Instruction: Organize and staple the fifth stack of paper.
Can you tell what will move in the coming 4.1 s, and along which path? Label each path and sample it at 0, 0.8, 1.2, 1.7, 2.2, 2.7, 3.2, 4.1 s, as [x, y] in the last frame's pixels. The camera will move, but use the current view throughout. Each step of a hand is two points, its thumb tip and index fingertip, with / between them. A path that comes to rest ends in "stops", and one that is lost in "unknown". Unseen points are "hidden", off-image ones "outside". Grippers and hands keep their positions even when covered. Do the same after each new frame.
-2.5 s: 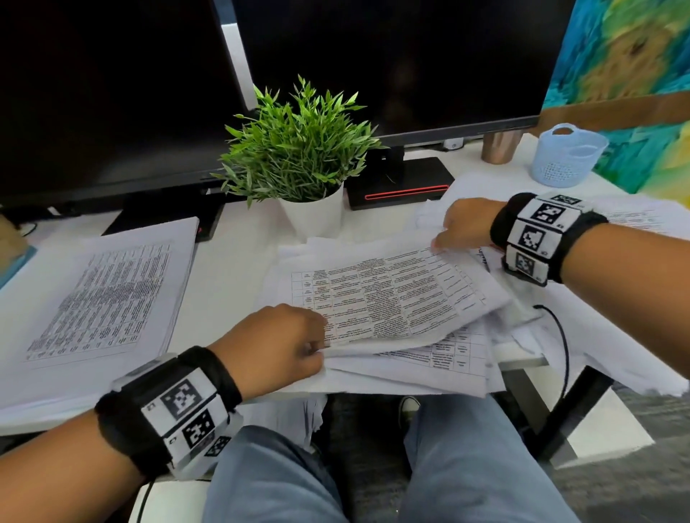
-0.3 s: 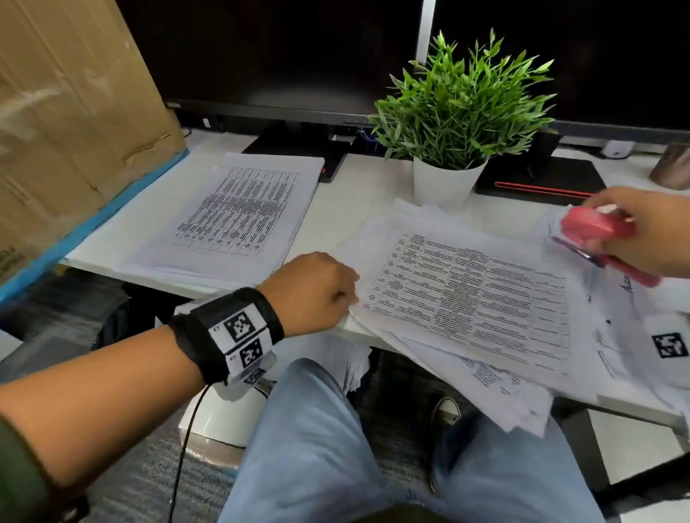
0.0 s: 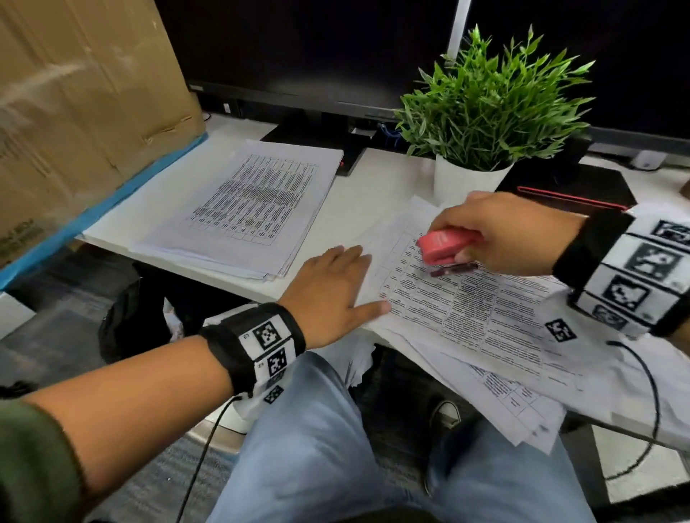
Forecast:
pink stapler: [458, 248] [376, 271] [378, 271] [382, 275] [375, 285] [372, 287] [410, 282] [409, 277]
left hand: [389, 307]/[365, 265] [395, 312]/[357, 240] [394, 313]/[358, 239] [394, 317]/[376, 247] [395, 319]/[381, 262] [396, 322]/[378, 259] stops
right hand: [455, 259]/[427, 234] [379, 273]/[343, 264] [376, 284]/[349, 269] [368, 304]/[374, 273] [358, 306]/[358, 270] [357, 299]/[356, 277] [364, 299]/[379, 276] [361, 291]/[390, 288]

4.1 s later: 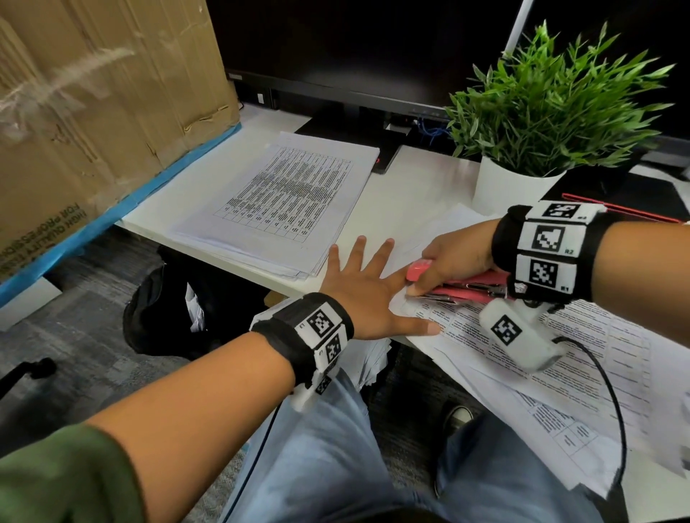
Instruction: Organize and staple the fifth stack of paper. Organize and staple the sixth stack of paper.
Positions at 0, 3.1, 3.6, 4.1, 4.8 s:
pink stapler: [453, 284] hidden [636, 240] outside outside
stack of printed sheets: [523, 345] [523, 345] [523, 345] [523, 345] [521, 329]

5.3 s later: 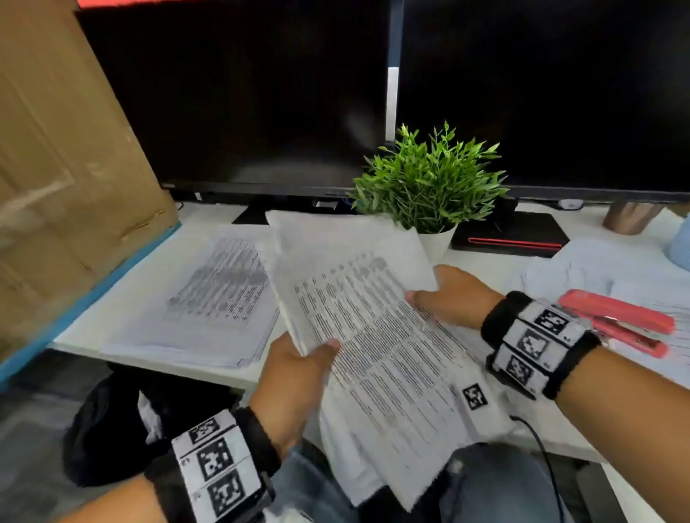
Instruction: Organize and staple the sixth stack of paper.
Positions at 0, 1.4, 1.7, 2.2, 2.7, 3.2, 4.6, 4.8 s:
stack of printed sheets: [372, 350] [404, 276] [416, 258] [411, 292] [399, 282] [404, 260] [389, 317] [390, 330]
left hand: [335, 341]/[342, 332] [353, 233]/[325, 244] [316, 258]/[312, 236] [351, 284]/[333, 251] [337, 250]/[337, 230] [327, 211]/[313, 186] [350, 279]/[346, 282] [361, 298]/[346, 303]
right hand: [404, 289]/[420, 285] [466, 194]/[471, 174] [524, 232]/[520, 214] [509, 254]/[502, 238] [475, 229]/[520, 112] [467, 208]/[483, 230] [537, 251]/[551, 237] [581, 310]/[611, 295]

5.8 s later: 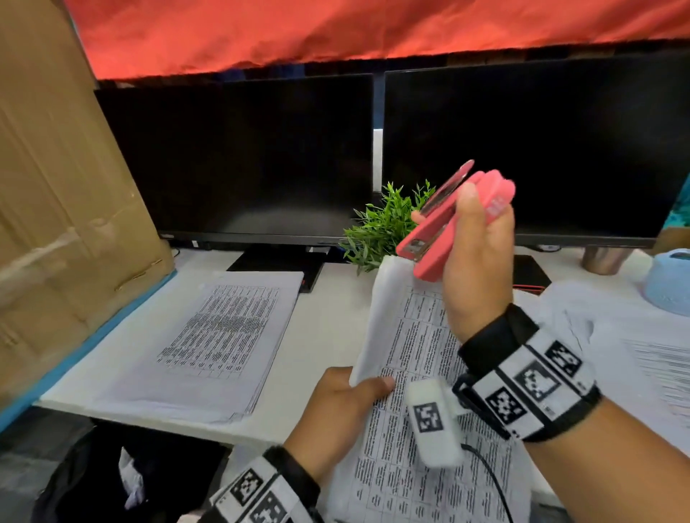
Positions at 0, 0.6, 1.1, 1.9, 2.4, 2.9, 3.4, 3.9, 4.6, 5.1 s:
pink stapler: [453, 221] [422, 237] [462, 205] [382, 372] [478, 420] [586, 475] outside outside outside outside
stack of printed sheets: [431, 399] [442, 425] [428, 406] [313, 332] [263, 322] [230, 314] stops
stack of printed sheets: [658, 367] [658, 367] [658, 367] [658, 367] [658, 367] [658, 367] [658, 367] [658, 367] outside outside
left hand: [390, 378]/[398, 390] [398, 388]/[395, 420] [371, 410]/[383, 410] [247, 377]/[253, 381] unknown
right hand: [469, 180]/[457, 188] [442, 192]/[439, 242] [478, 152]/[449, 186] [369, 314]/[364, 357] unknown

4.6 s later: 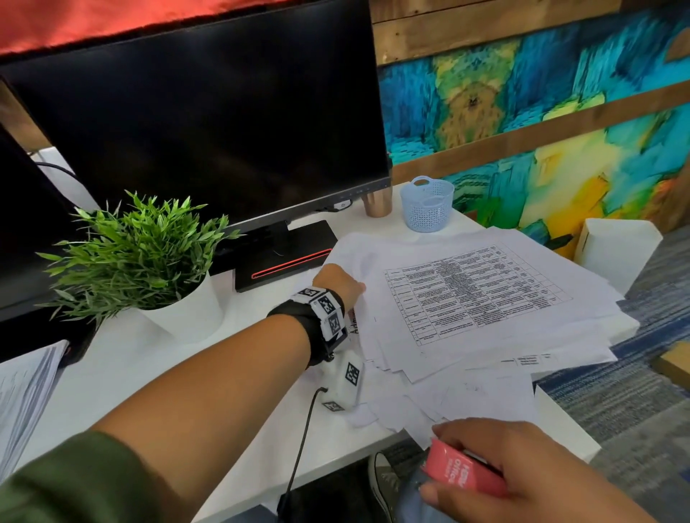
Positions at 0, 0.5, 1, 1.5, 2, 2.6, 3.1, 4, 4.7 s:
pink stapler: [464, 474] [399, 457] [197, 409] [147, 434] [146, 438] [139, 438] [119, 465] [163, 427] [162, 421]
stack of printed sheets: [474, 295] [340, 333] [208, 428] [238, 432] stops
left hand: [363, 281]/[351, 286] [260, 288]/[246, 268] [142, 403]/[143, 364] [156, 492]/[170, 397] [154, 493]/[150, 389] [154, 494]/[156, 390] [160, 487]/[159, 391] [160, 486]/[158, 392] [161, 479]/[158, 391]
right hand: [418, 501]/[411, 437] [346, 499]/[353, 426] [190, 425]/[178, 403] [139, 436]/[140, 427] [132, 440]/[135, 423] [132, 453]/[127, 443] [101, 481]/[104, 442] [126, 465]/[119, 457] [124, 458]/[117, 451]

